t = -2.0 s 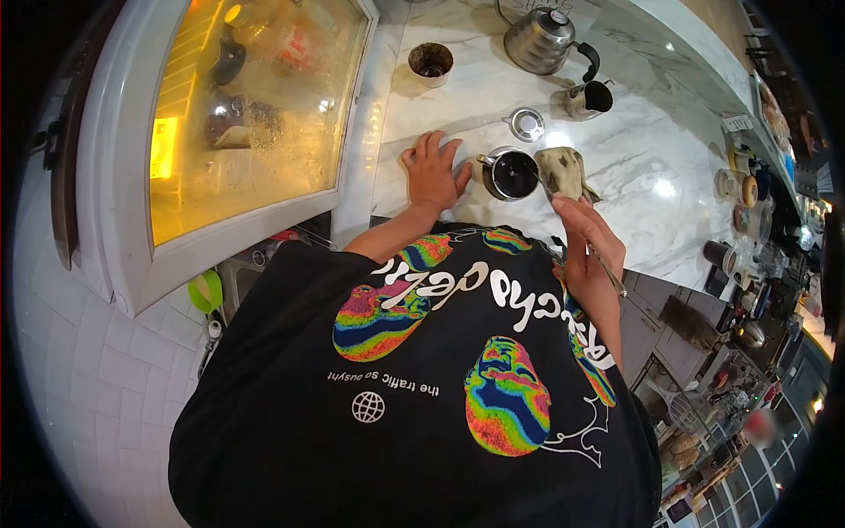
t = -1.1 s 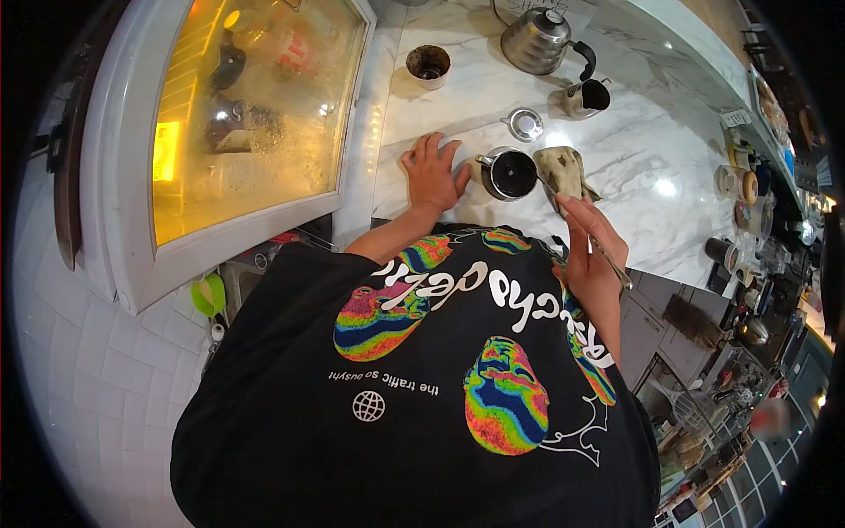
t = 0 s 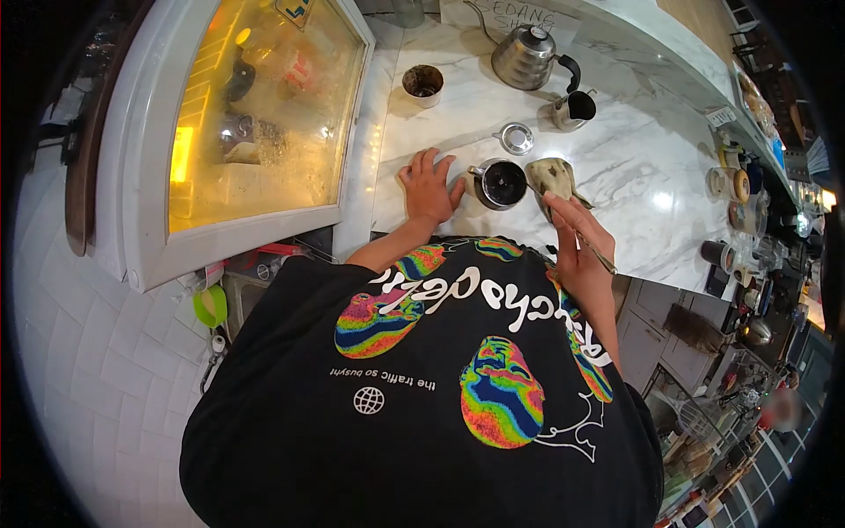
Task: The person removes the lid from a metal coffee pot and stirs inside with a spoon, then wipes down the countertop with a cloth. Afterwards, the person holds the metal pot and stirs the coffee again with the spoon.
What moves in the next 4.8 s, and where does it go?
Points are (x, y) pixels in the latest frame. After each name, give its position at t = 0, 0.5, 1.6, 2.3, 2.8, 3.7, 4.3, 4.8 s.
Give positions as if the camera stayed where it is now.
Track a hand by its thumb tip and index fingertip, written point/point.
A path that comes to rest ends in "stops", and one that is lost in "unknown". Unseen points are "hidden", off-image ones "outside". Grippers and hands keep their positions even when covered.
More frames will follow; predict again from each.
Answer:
long metal bar spoon: (565, 224) (564, 224) (559, 229) (556, 237) (577, 222) (586, 193) (575, 200) (576, 203)
right hand: (560, 221)/(548, 193) (559, 220)/(548, 194) (551, 222)/(538, 197) (547, 229)/(534, 203) (565, 219)/(558, 189) (575, 195)/(564, 168) (563, 199)/(548, 182) (562, 204)/(546, 187)

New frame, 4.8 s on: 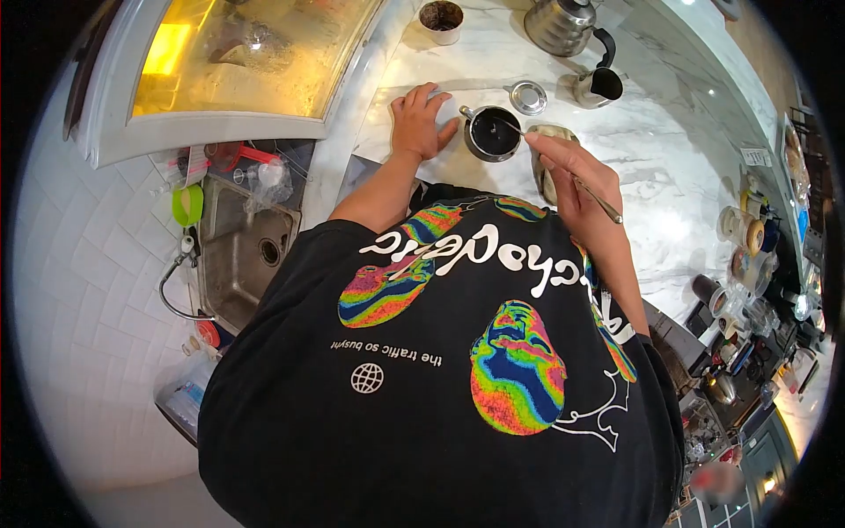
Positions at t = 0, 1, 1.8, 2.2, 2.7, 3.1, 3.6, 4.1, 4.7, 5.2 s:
long metal bar spoon: (562, 164) (563, 167) (559, 169) (557, 168) (554, 172) (573, 179) (553, 182) (564, 186) (574, 166) (578, 167)
right hand: (548, 162)/(529, 133) (552, 165)/(539, 132) (549, 168)/(532, 135) (547, 171)/(526, 135) (550, 173)/(527, 141) (557, 169)/(545, 141) (534, 176)/(513, 150) (547, 182)/(529, 156) (559, 167)/(545, 143) (564, 167)/(550, 151)

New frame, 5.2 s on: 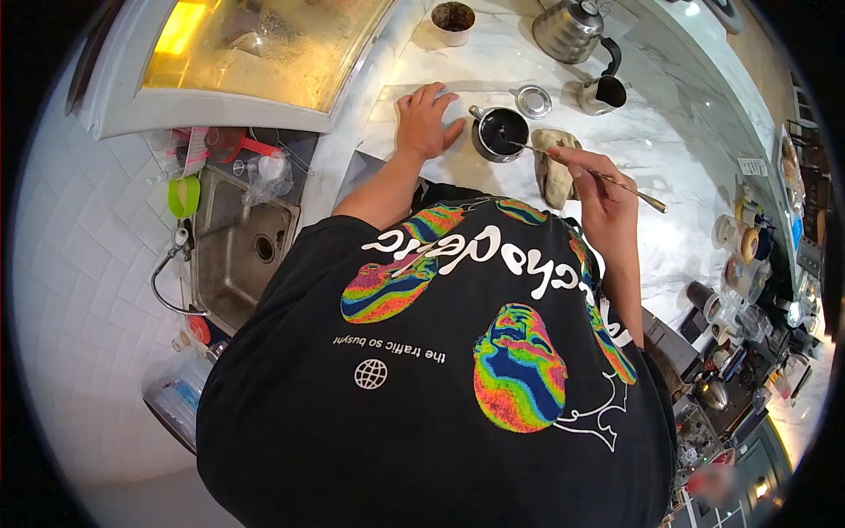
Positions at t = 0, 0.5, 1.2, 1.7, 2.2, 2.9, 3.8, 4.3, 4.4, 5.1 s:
long metal bar spoon: (586, 169) (574, 176) (579, 175) (576, 170) (582, 164) (601, 170) (581, 166) (570, 170) (567, 181) (554, 193)
left hand: (460, 123)/(454, 98) (461, 123)/(454, 98) (461, 122)/(454, 98) (461, 123)/(454, 97) (461, 122)/(454, 97) (461, 122)/(456, 96) (473, 148)/(488, 112) (474, 127)/(470, 115) (474, 129)/(469, 120) (478, 135)/(469, 138)
right hand: (572, 168)/(561, 152) (559, 169)/(549, 152) (561, 171)/(548, 152) (556, 166)/(542, 143) (565, 164)/(556, 137) (590, 176)/(589, 157) (569, 158)/(572, 141) (556, 162)/(560, 141) (555, 171)/(560, 151) (544, 183)/(543, 161)

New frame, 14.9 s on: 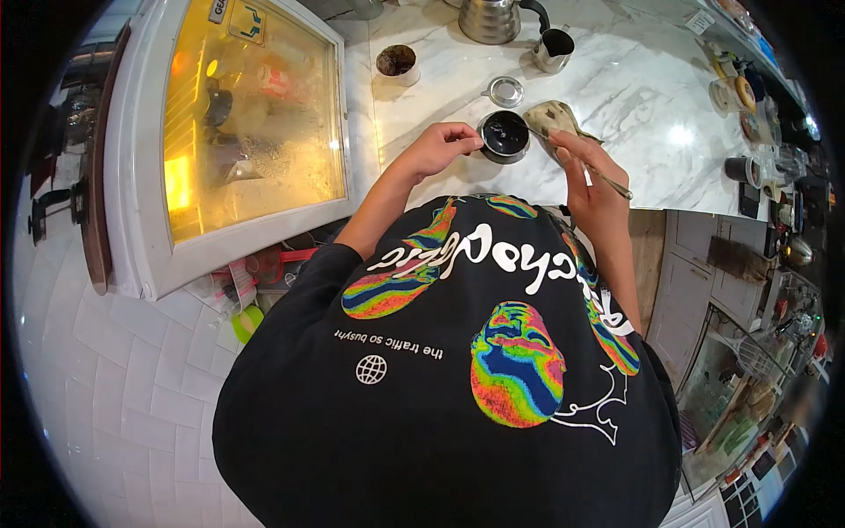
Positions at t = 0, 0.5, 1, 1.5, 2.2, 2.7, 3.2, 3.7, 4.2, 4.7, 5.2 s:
long metal bar spoon: (574, 157) (572, 156) (574, 151) (585, 138) (588, 131) (586, 132) (585, 137) (588, 131) (583, 134) stops
right hand: (562, 151)/(552, 131) (558, 154)/(549, 131) (562, 151)/(551, 129) (574, 141)/(557, 117) (577, 134)/(558, 115) (575, 135)/(559, 117) (572, 141)/(555, 124) (577, 135)/(563, 116) (569, 135)/(553, 119) stops

